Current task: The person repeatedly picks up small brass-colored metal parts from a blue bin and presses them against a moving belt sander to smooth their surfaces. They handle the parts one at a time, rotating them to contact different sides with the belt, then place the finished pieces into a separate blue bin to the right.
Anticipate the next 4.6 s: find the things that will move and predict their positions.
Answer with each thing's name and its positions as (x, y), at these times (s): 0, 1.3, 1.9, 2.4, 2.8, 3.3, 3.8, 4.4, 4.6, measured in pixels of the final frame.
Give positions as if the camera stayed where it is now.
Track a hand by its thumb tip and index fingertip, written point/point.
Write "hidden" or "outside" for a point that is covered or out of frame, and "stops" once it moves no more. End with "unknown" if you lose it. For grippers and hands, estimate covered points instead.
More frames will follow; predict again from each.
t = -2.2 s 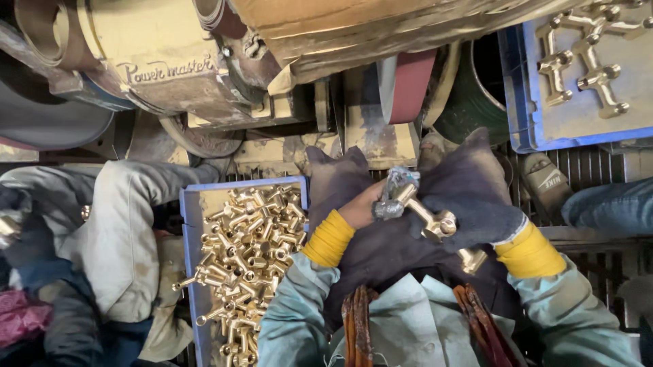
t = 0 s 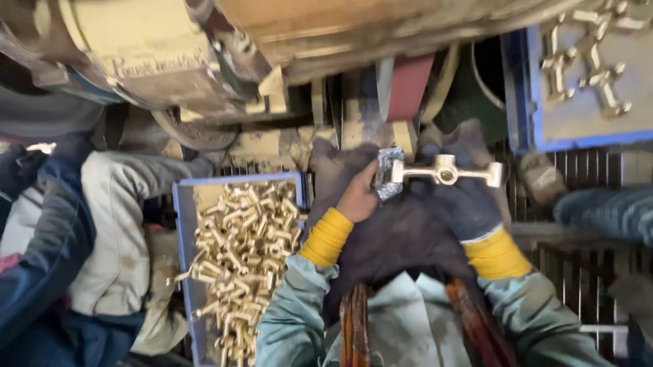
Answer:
brass faucet body: (446, 171) (439, 106) (435, 121) (433, 133) (435, 222) (445, 164) (437, 103) (431, 121) (432, 129)
left hand: (391, 181)/(395, 155) (406, 145)/(408, 140) (401, 140)/(403, 143) (395, 157)/(398, 143) (401, 210)/(402, 178) (400, 175)/(399, 148) (408, 143)/(411, 138) (400, 140)/(400, 142) (398, 140)/(398, 142)
right hand: (429, 174)/(446, 144) (426, 105)/(425, 97) (410, 134)/(420, 125) (444, 127)/(424, 126) (453, 186)/(416, 168) (444, 179)/(441, 154) (425, 96)/(417, 85) (410, 136)/(419, 125) (409, 140)/(420, 129)

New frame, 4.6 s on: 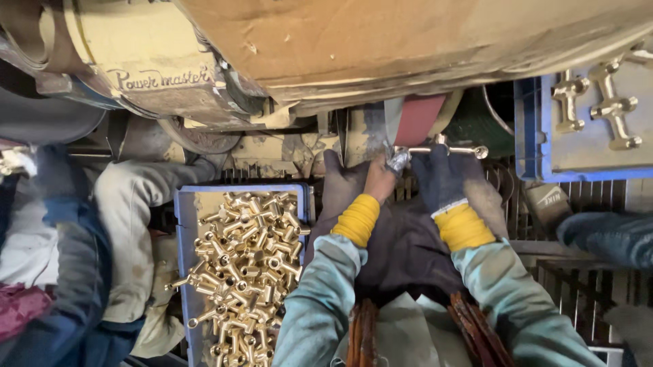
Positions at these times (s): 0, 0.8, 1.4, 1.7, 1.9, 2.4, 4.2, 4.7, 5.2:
brass faucet body: (439, 148) (477, 218) (450, 139) (445, 124) (442, 124) (442, 144) hidden hidden hidden
brass faucet body: hidden hidden hidden (635, 117) (635, 117) (635, 117) (635, 117) (646, 111) outside
left hand: (403, 156)/(403, 157) (407, 227)/(406, 205) (412, 174)/(412, 156) (413, 159)/(415, 160) (413, 158)/(415, 162) (409, 152)/(409, 150) (224, 329)/(207, 325) unknown
right hand: (415, 159)/(426, 148) (487, 193)/(474, 184) (441, 153)/(442, 134) (440, 122)/(434, 115) (439, 120)/(432, 116) (422, 154)/(434, 137) (445, 208)/(450, 192) (601, 124)/outside (640, 197)/outside

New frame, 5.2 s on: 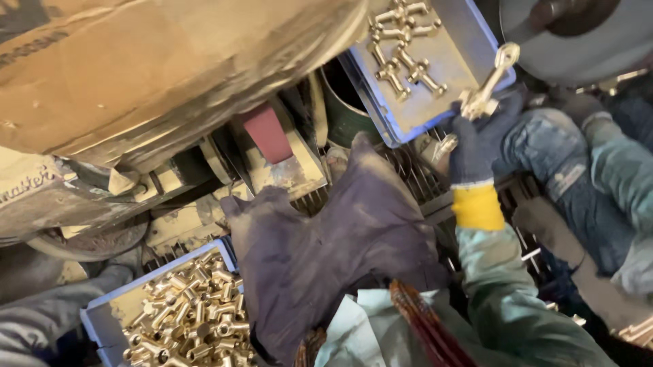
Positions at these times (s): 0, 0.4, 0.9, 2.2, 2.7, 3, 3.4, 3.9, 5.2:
brass faucet body: (477, 102) (359, 221) (304, 194) (300, 188) (304, 198) (343, 234) (317, 210) (307, 192) (303, 197)
right hand: (458, 123)/(496, 95) (353, 235)/(352, 197) (297, 211)/(294, 183) (295, 203)/(290, 191) (299, 213)/(296, 189) (330, 221)/(320, 204) (316, 228)/(307, 201) (299, 204)/(295, 192) (299, 210)/(291, 188)

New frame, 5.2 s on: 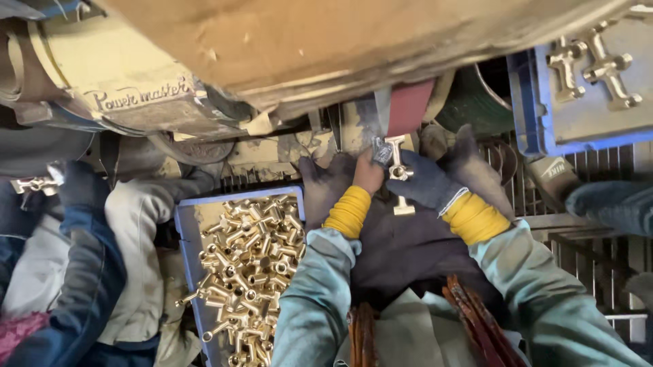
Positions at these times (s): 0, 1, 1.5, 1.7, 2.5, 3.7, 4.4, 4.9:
brass faucet body: (399, 173) (408, 217) (401, 177) (400, 159) (399, 173) (419, 207) (397, 155) (401, 180)
left hand: (386, 149)/(388, 141) (402, 210)/(396, 186) (388, 152)/(392, 140) (384, 152)/(391, 142) (381, 158)/(386, 147) (405, 186)/(399, 168) (382, 155)/(388, 141) (386, 157)/(387, 144)
right hand: (390, 185)/(388, 159) (414, 216)/(416, 189) (385, 186)/(387, 160) (389, 169)/(383, 160) (388, 182)/(386, 166) (414, 227)/(412, 198) (388, 166)/(386, 152) (390, 194)/(394, 162)

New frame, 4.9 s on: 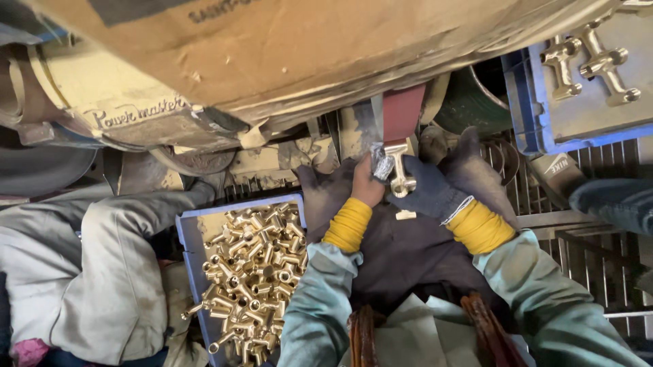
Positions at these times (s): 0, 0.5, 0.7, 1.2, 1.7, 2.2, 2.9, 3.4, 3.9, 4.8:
brass faucet body: (401, 183) (393, 155) (396, 172) (435, 238) (453, 177) (438, 109) (436, 128) (445, 161) (473, 191) (435, 107)
left hand: (386, 161)/(386, 148) (376, 159)/(380, 149) (381, 152)/(384, 143) (399, 212)/(407, 183) (403, 199)/(397, 167) (405, 155)/(405, 145) (401, 149)/(403, 148) (394, 181)/(398, 157) (416, 223)/(400, 182) (407, 150)/(409, 149)
right hand: (391, 198)/(393, 166) (382, 163)/(379, 147) (388, 183)/(388, 163) (431, 227)/(430, 184) (446, 189)/(450, 160) (430, 122)/(427, 116) (420, 147)/(424, 132) (416, 179)/(423, 159) (487, 161)/(475, 166) (421, 110)/(421, 103)

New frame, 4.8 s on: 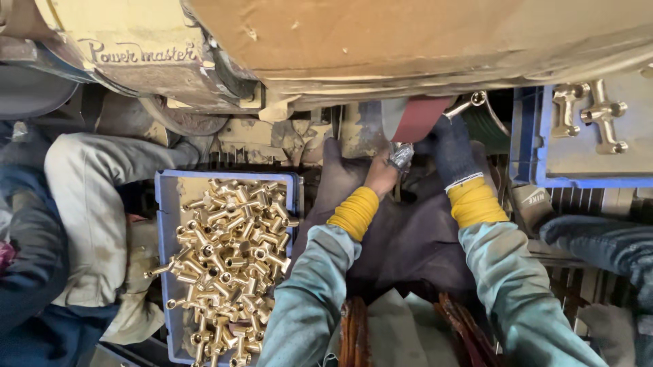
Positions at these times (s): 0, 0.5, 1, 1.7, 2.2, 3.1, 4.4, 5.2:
brass faucet body: (441, 118) (435, 136) (433, 148) (440, 240) (445, 126) (437, 144) (445, 192) (441, 132)
left hand: (404, 154)/(406, 154) (397, 152)/(398, 151) (390, 169)/(393, 149) (395, 220)/(403, 190) (404, 163)/(407, 148) (397, 151)/(398, 153) (402, 202)/(403, 171) (402, 157)/(405, 155)
right hand: (429, 118)/(430, 111) (412, 149)/(427, 140) (445, 148)/(421, 142) (476, 212)/(438, 192) (444, 130)/(438, 116) (412, 152)/(421, 143) (447, 190)/(443, 173) (419, 145)/(428, 133)

